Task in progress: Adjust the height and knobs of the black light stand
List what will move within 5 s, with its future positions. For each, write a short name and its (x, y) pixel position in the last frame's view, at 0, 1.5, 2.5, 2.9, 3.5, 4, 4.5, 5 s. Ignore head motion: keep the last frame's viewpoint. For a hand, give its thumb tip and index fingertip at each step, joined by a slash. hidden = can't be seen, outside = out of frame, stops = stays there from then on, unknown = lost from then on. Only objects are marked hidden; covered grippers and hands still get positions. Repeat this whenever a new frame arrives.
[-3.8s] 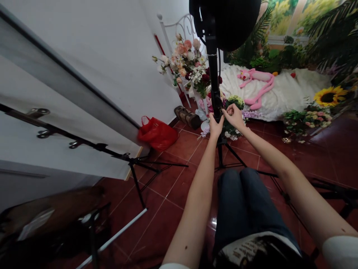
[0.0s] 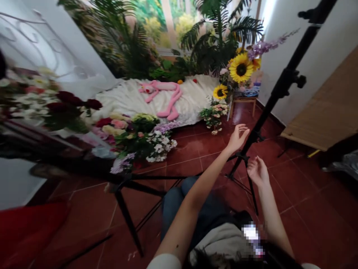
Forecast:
black light stand with rectangular panel: (267, 111) (267, 111) (268, 113) (268, 112) (265, 116) (264, 120) stops
left hand: (247, 129)/(245, 126) (266, 118)/(263, 127) (268, 120)/(263, 127) (263, 129)/(261, 122) (261, 128)/(262, 126) (266, 126)/(263, 126) stops
right hand: (254, 156)/(255, 159) (260, 134)/(263, 141) (272, 81)/(267, 86) (259, 109)/(258, 109) (255, 123)/(259, 119) (259, 142)/(265, 143) (265, 136)/(262, 144) (264, 136)/(263, 144)

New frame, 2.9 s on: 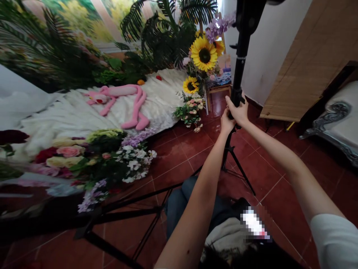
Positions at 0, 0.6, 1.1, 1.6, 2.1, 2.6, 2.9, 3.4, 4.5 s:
black light stand with round lamp: (36, 223) (36, 223) (36, 223) (36, 223) (36, 223) (36, 223) (36, 223) (36, 223) outside
black light stand with rectangular panel: (236, 97) (234, 102) (234, 106) (234, 108) (233, 107) (234, 107) (233, 107) (233, 110) (197, 174)
left hand: (238, 116)/(234, 109) (236, 115)/(237, 113) (240, 113)/(237, 113) (240, 113)/(237, 113) (240, 113)/(237, 113) (241, 113)/(238, 114) (241, 113)/(238, 115) (234, 124)/(231, 119) outside
right hand: (226, 96)/(226, 95) (227, 112)/(230, 106) (236, 131)/(242, 130) (240, 123)/(239, 132) (239, 124)/(241, 132) (236, 125)/(241, 133) (240, 120)/(238, 136) (242, 120)/(237, 136) (25, 210)/(34, 216)

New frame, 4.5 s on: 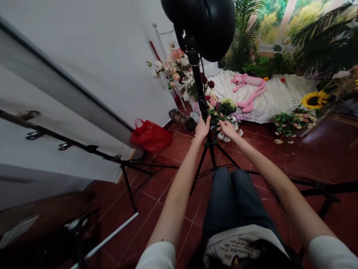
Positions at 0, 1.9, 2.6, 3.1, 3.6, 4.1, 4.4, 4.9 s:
black light stand with round lamp: (203, 105) (199, 104) (200, 104) (199, 105) (198, 102) (197, 99) stops

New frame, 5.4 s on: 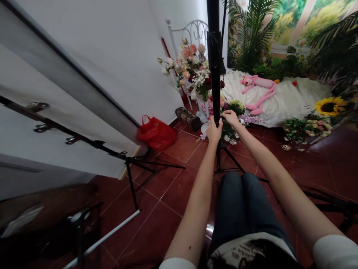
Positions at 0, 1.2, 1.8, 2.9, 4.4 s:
black light stand with round lamp: (216, 101) (216, 102) (217, 101) (284, 146) (284, 146)
left hand: (220, 119)/(215, 117) (220, 119)/(215, 117) (221, 120)/(216, 117) (247, 143)/(243, 134) outside

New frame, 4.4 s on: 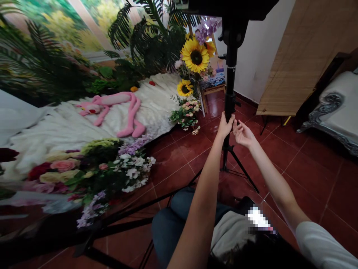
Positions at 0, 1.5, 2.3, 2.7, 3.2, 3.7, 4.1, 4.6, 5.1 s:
right hand: (237, 121)/(235, 122) (217, 112)/(220, 114) (216, 72)/(218, 84) (217, 70)/(217, 80) (233, 131)/(237, 126) (235, 122)/(239, 130) (234, 122)/(237, 130) (235, 120)/(235, 130) (234, 120)/(236, 133)

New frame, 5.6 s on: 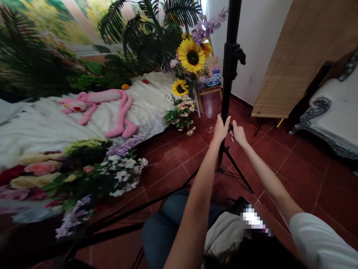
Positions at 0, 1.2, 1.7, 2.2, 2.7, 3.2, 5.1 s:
black light stand with rectangular panel: (225, 101) (211, 159) stops
left hand: (230, 117)/(226, 115) outside outside outside outside outside outside
right hand: (234, 118)/(232, 137) (9, 236)/(15, 241) outside unknown

